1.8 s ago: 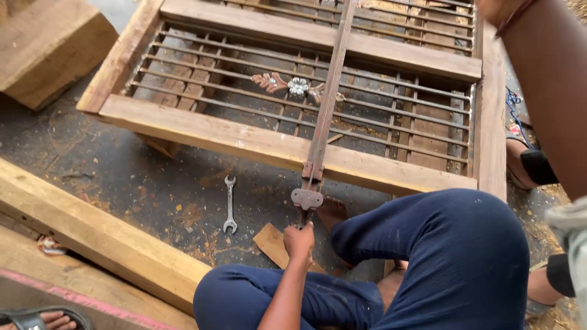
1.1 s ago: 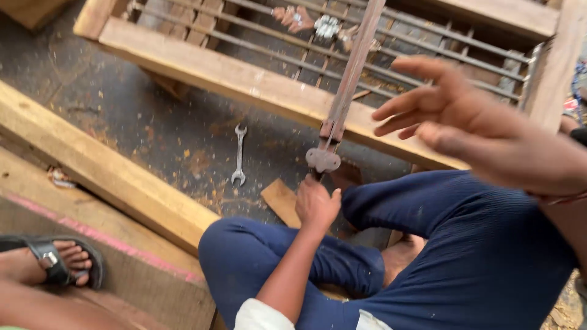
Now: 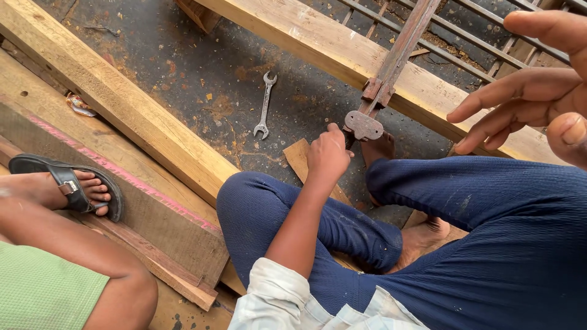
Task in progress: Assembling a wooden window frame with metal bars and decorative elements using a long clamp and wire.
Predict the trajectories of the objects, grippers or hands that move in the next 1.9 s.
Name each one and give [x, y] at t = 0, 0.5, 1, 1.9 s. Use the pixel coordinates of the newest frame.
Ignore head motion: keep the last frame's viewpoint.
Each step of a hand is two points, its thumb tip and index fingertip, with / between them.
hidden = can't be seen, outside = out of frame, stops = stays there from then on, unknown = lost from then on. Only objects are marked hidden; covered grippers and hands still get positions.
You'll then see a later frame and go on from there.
long metal bar clamp: [400, 53] [403, 49] [404, 43] [419, 8]
left hand: [353, 154]/[331, 137] [349, 151]/[333, 133] [351, 152]/[333, 126] [341, 156]/[326, 120]
right hand: [547, 116]/[515, 17] [536, 121]/[505, 16] [539, 115]/[507, 17] [526, 113]/[486, 28]

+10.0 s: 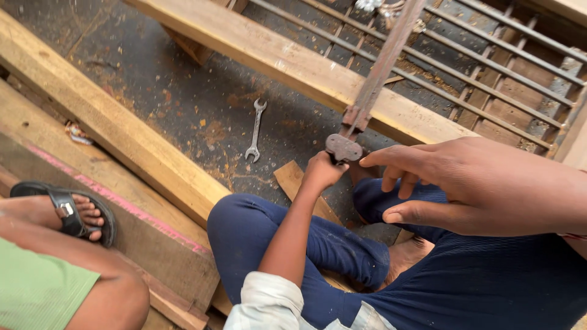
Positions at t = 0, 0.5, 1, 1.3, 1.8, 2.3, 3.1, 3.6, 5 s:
long metal bar clamp: [389, 53] [363, 35] [368, 25] [376, 27] [380, 19] [384, 9] [383, 7] [386, 19] [384, 20]
left hand: [347, 165]/[342, 157] [301, 140]/[287, 142] [323, 159]/[314, 153] [326, 156]/[316, 158] [315, 153]/[307, 153] [316, 151]/[304, 150] [312, 162]/[303, 167] [314, 162]/[306, 165] [310, 169]/[296, 158]
right hand: [388, 219]/[362, 156] [407, 224]/[371, 167] [387, 248]/[352, 185] [380, 219]/[353, 159] [404, 227]/[375, 163] [400, 228]/[375, 169] [411, 246]/[375, 183] [418, 247]/[384, 183] [417, 234]/[384, 177]

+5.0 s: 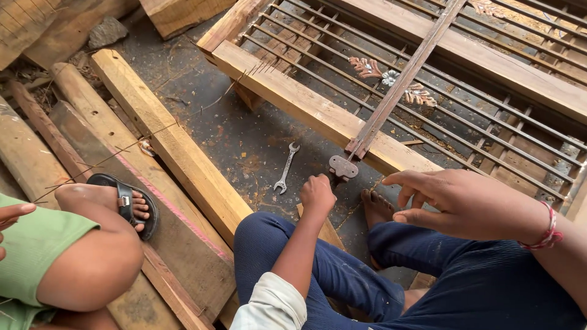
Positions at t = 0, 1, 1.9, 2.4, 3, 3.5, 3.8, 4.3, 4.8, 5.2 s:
left hand: [333, 196]/[322, 185] [336, 196]/[325, 189] [327, 189]/[323, 186] [327, 192]/[325, 189] [330, 193]/[323, 186] [343, 204]/[327, 187] [339, 196]/[327, 183] [341, 192]/[332, 188] stops
right hand: [401, 217]/[382, 179] [395, 220]/[379, 179] [399, 223]/[380, 183] [399, 221]/[381, 182] [400, 217]/[383, 180] [380, 221]/[367, 179] [382, 234]/[363, 190] [388, 241]/[369, 200] [392, 240]/[372, 198] [393, 243]/[373, 201]

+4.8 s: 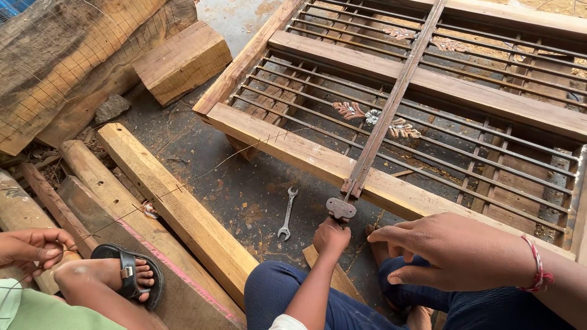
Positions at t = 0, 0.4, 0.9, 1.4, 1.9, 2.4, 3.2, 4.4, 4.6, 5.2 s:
left hand: [347, 229]/[337, 227] [347, 228]/[337, 226] [347, 227]/[336, 227] [347, 229]/[337, 229] [347, 227]/[338, 227] [354, 224]/[344, 224] [349, 224]/[342, 224] [332, 214]/[325, 220] stops
right hand: [393, 281]/[370, 237] [394, 284]/[371, 240] [395, 284]/[369, 241] [393, 281]/[375, 238] [393, 280]/[373, 235] [388, 294]/[365, 252] [388, 276]/[365, 237] [398, 287]/[372, 242] [398, 286]/[373, 242] [404, 289]/[376, 243]

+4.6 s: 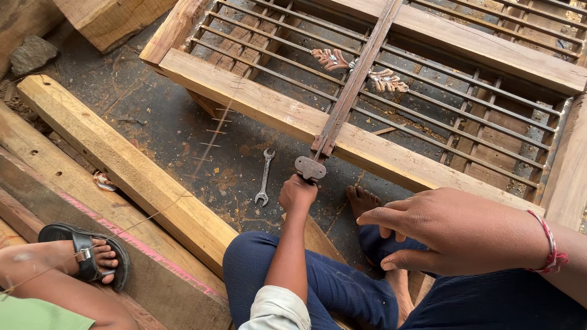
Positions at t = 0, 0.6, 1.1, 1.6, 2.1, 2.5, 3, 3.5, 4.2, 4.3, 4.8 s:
left hand: [311, 180]/[303, 186] [312, 181]/[304, 185] [299, 175]/[292, 181] [304, 178]/[295, 181] stops
right hand: [389, 268]/[360, 217] [395, 270]/[363, 217] [396, 271]/[367, 218] [392, 269]/[364, 217] [388, 265]/[360, 215] [383, 258]/[359, 213] [365, 253]/[347, 210] [372, 255]/[347, 210] stops

